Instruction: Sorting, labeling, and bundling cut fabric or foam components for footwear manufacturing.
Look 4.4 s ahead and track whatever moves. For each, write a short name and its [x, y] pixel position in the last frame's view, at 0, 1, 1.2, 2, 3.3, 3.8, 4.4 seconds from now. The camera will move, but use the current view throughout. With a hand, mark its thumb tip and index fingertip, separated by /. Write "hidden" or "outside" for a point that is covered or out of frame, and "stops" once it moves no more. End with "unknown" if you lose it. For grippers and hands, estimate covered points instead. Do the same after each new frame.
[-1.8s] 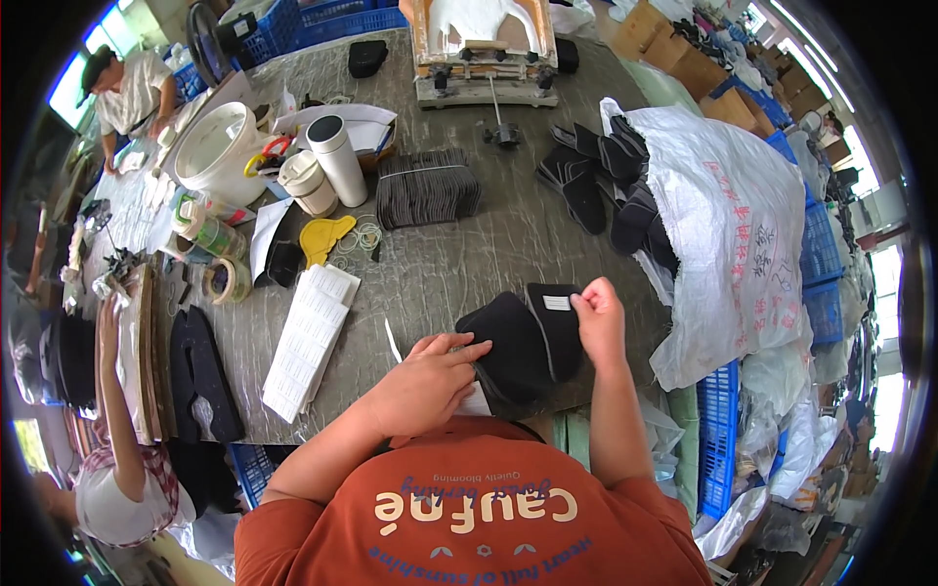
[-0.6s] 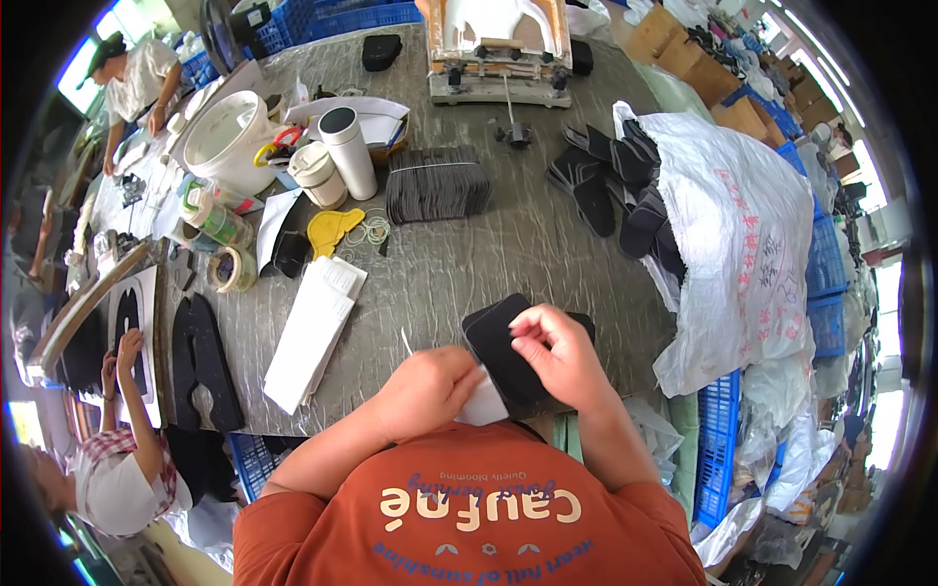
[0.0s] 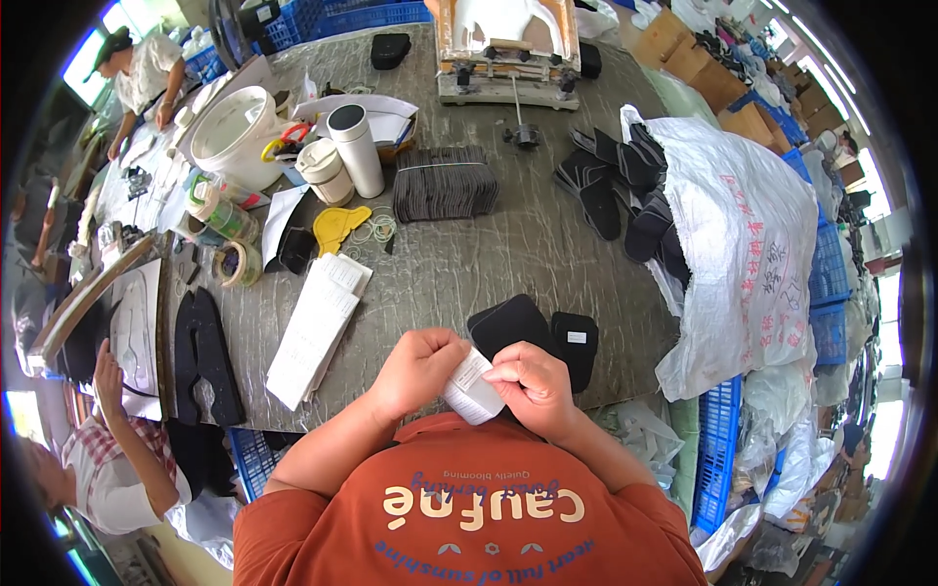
white label backing sheet: [473, 388] [479, 418] [478, 419] [482, 417] [484, 375] [478, 367] [459, 371]
small white label: hidden [511, 331] [508, 334] [506, 332] [599, 329] stops
left hand: [465, 345]/[465, 365] [485, 394]/[471, 388] [485, 393]/[475, 381] [485, 387]/[480, 376] [469, 372]/[477, 351] [463, 368]/[484, 332] [461, 369]/[469, 348]
right hand: [489, 382]/[488, 374] [521, 319]/[524, 321] [518, 324]/[521, 324] [514, 323]/[532, 302] [499, 350]/[498, 336] [538, 308]/[537, 308] [459, 356]/[464, 347]

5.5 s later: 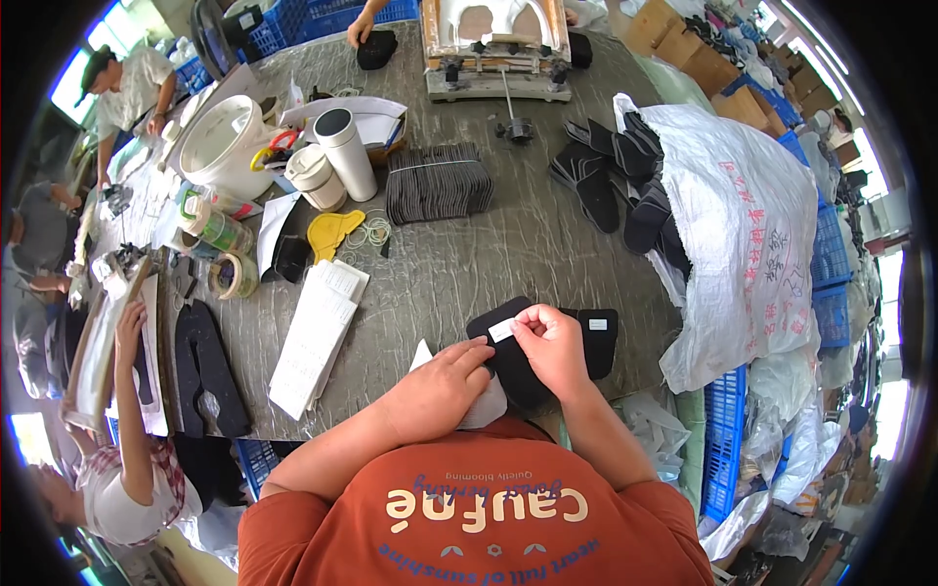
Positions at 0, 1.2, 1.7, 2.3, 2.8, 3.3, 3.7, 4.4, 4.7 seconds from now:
white label backing sheet: [484, 403] [488, 401] [467, 389] [459, 372] [481, 390] [487, 394] [491, 394] [491, 401] [493, 403]
black fabric shoe tongue: [513, 356] [559, 332] [608, 327] stops
small white label: [501, 330] [551, 304] [592, 304] stops
left hand: [478, 392]/[471, 383] [479, 386]/[472, 379] [477, 336]/[453, 351] [443, 356]/[438, 330] [462, 385]/[463, 371] [475, 392]/[472, 379] [480, 391]/[478, 378] [480, 397]/[477, 381] [480, 398]/[474, 385]
right hand: [511, 323]/[514, 327] [569, 296]/[582, 297] [465, 403]/[475, 356] [493, 369]/[499, 365] [519, 320]/[523, 320] [513, 324]/[516, 324] [512, 321]/[522, 315] [517, 315]/[531, 313] [528, 312]/[539, 312]

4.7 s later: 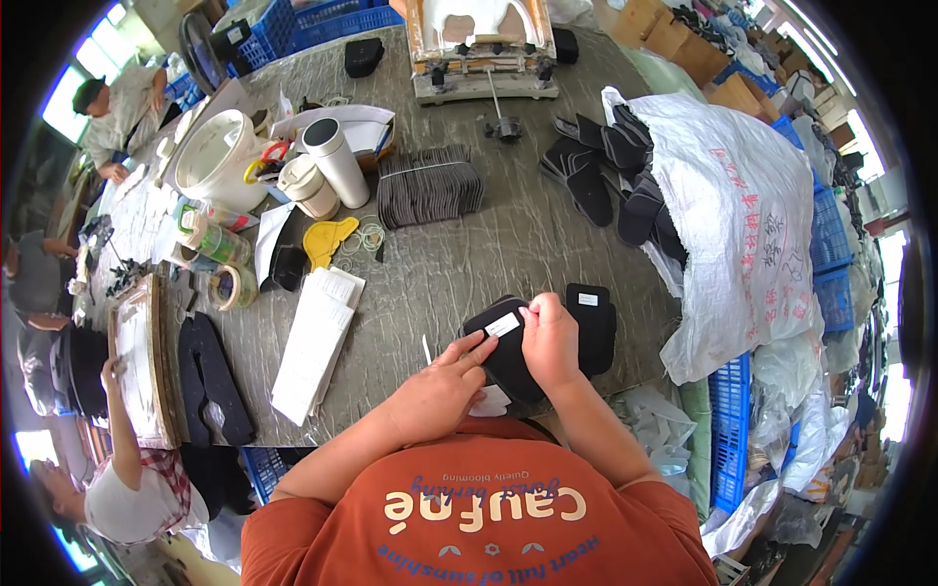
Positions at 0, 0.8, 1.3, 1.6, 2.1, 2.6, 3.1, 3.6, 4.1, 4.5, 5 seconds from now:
black fabric shoe tongue: [507, 349] [595, 329] [595, 329] [595, 329] [595, 329] hidden hidden hidden hidden hidden hidden
black fabric shoe tongue: hidden [506, 348] [506, 348] [506, 348] [506, 348] [580, 323] [596, 319] stops
small white label: [501, 325] [595, 314] [595, 314] [595, 314] [595, 314] hidden hidden hidden hidden hidden hidden
small white label: hidden [505, 348] [496, 330] [496, 328] [494, 329] [577, 295] stops
left hand: [477, 397]/[470, 385] [457, 370]/[449, 365] [477, 399]/[475, 383] [480, 395]/[477, 379] [481, 394]/[477, 379] [475, 393]/[480, 379] [467, 381]/[465, 374] [477, 395]/[472, 386] [488, 384]/[481, 377] [492, 382]/[484, 375] [475, 404]/[474, 398]
right hand: [523, 309]/[533, 308] [520, 342]/[525, 344] [508, 320]/[510, 320] [506, 318]/[510, 320] [508, 316]/[525, 300] [591, 290]/[600, 287] [519, 335]/[522, 335] [504, 324]/[507, 325] [508, 323]/[521, 301] [509, 314]/[523, 305] [520, 316]/[528, 317]

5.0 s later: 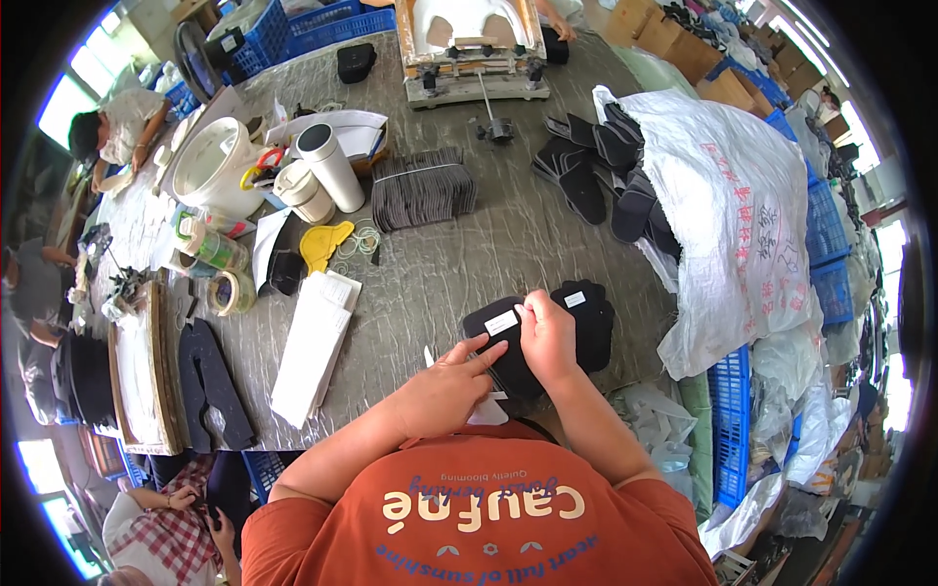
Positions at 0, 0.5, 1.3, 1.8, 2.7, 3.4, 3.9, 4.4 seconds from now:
white label backing sheet: [490, 410] [488, 413] [485, 392] [484, 395] [479, 405] [484, 404] [477, 411] [474, 376]
black fabric shoe tongue: [506, 343] [537, 335] [516, 355] [595, 327] [595, 327] [595, 327] [595, 327] hidden
black fabric shoe tongue: hidden [514, 322] [514, 322] [524, 351] [509, 357] [509, 357] [520, 348] [598, 325]
small white label: [501, 322] [546, 306] [514, 336] [584, 313] [584, 313] [584, 313] [584, 313] hidden
small white label: hidden hidden hidden hidden [500, 334] [500, 333] [513, 327] [567, 313]
left hand: [472, 404]/[471, 398] [472, 411]/[471, 405] [470, 374]/[470, 368] [476, 375]/[477, 371] [476, 399]/[464, 388] [486, 393]/[477, 382] [475, 399]/[468, 389] [465, 340]/[464, 344]
right hand: [515, 315]/[523, 316] [567, 301]/[574, 310] [535, 328]/[545, 333] [542, 329]/[547, 322] [510, 326]/[511, 328] [508, 329]/[524, 305] [533, 310]/[546, 316] [480, 392]/[489, 350]

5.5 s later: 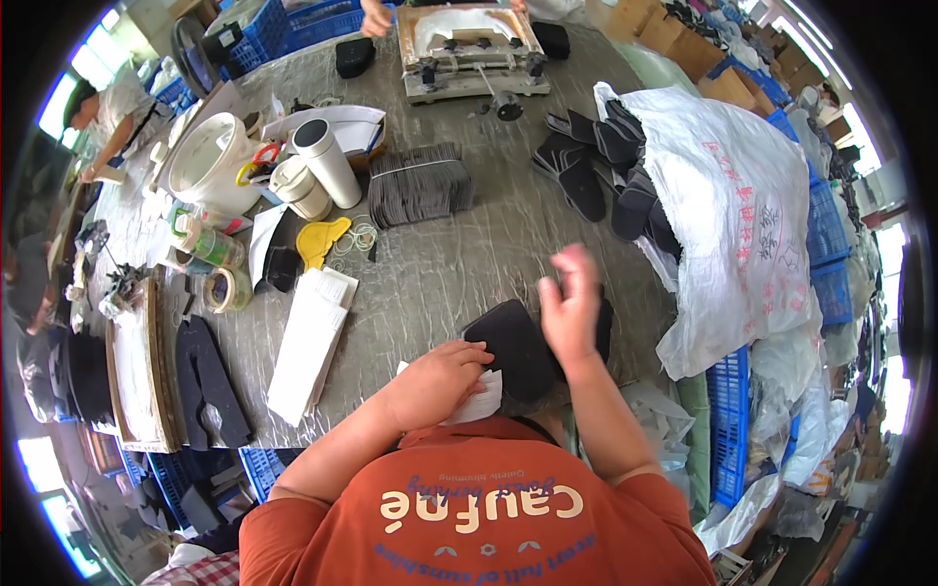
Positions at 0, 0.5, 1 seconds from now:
white label backing sheet: [478, 398] [467, 362] [478, 401]
left hand: [479, 389]/[475, 376] [456, 343]/[443, 357] [477, 400]/[469, 386]
right hand: [523, 295]/[522, 283] [500, 355]/[501, 347] [511, 324]/[515, 326]

